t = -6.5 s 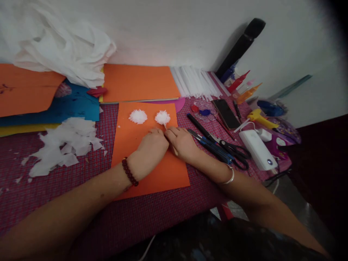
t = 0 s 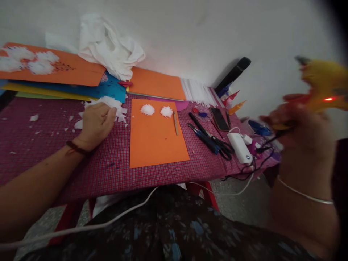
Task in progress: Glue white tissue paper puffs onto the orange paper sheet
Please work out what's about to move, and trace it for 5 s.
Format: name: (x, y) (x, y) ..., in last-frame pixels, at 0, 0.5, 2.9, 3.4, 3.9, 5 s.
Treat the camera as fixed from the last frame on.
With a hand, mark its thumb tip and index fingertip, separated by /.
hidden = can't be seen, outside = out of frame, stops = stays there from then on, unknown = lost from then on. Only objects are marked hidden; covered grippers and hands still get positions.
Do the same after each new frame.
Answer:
yellow hot glue gun: (324, 81) (166, 123) hidden hidden hidden (175, 121)
left hand: (118, 113)/(115, 123) (158, 172)/(166, 164) unknown
right hand: (272, 110)/(267, 106) (166, 135)/(162, 132) (231, 97)/(233, 95) (223, 98)/(225, 96) (226, 100)/(225, 95) (171, 130)/(172, 127)

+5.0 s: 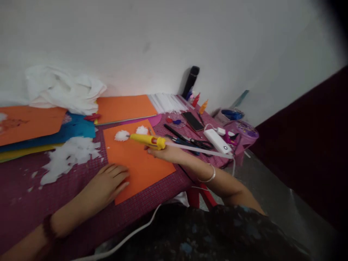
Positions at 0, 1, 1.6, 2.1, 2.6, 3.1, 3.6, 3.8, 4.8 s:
yellow hot glue gun: (148, 141) (163, 124) (149, 149) (150, 148) (152, 147) (149, 150) (149, 147) (147, 147) (150, 148)
left hand: (129, 180)/(131, 176) (124, 174)/(131, 165) (131, 181)/(137, 167) (131, 181)/(137, 168) (131, 180)/(136, 167) stops
right hand: (147, 150)/(148, 146) (156, 131)/(156, 133) (144, 157)/(151, 155) unknown

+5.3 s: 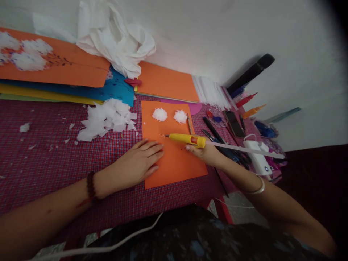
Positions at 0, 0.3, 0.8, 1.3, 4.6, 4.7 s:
yellow hot glue gun: (186, 137) (186, 135) (185, 137) (192, 138) hidden (251, 126)
left hand: (158, 165)/(164, 155) (158, 165)/(164, 154) (159, 164)/(164, 155) (159, 164)/(164, 154) (156, 158)/(157, 160) (155, 159)/(157, 161)

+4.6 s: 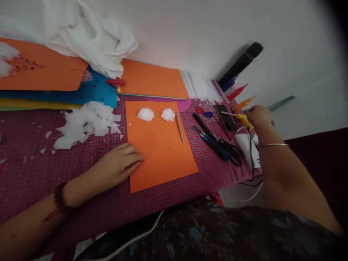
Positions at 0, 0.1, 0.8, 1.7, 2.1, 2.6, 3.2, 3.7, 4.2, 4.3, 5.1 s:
thin wooden-handled craft tool: (179, 128) (179, 128) (179, 128) (186, 125) (173, 135) (172, 144) (175, 138) (174, 143) (174, 141) (176, 140) (176, 130)
small white tissue piece: hidden hidden hidden hidden (148, 131) (159, 141) (162, 139) (162, 142) (157, 142) (159, 140) (151, 131)
left hand: (141, 160)/(144, 162) (140, 161)/(143, 163) (141, 166)/(143, 168) (114, 128)/(111, 130) (149, 132)/(142, 132) (159, 142)/(159, 136) (161, 139)/(156, 139) (161, 142)/(158, 140) (157, 142)/(153, 145) (153, 139)/(150, 143) (137, 117)/(139, 121)

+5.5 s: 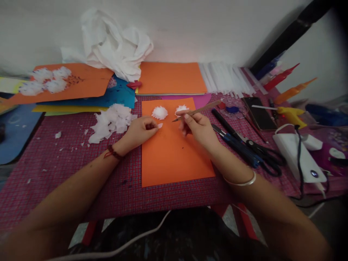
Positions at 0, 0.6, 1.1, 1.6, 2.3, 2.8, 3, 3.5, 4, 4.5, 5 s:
thin wooden-handled craft tool: (197, 111) (181, 114) (180, 115) (182, 114) (181, 117) (181, 116) (185, 115) (180, 119) (183, 117) stops
small white tissue piece: (160, 125) (164, 129) stops
small white tissue piece: hidden hidden hidden hidden hidden hidden (133, 108) (153, 127) (159, 132) (157, 123) (160, 124)
left hand: (157, 129)/(155, 132) (162, 130)/(160, 133) (161, 128)/(161, 132) (164, 129)/(162, 133) (125, 110)/(133, 107) (132, 119)/(134, 119) (130, 111)/(131, 111) (155, 128)/(153, 128) (159, 130)/(162, 132) (151, 124)/(157, 124) (158, 123)/(157, 125)
right hand: (181, 113)/(177, 117) (171, 114)/(174, 119) (171, 118)/(172, 121) (172, 117)/(174, 120) (173, 119)/(174, 122) (172, 119)/(174, 123) (175, 117)/(176, 120) (169, 124)/(168, 127) (173, 122)/(171, 125) stops

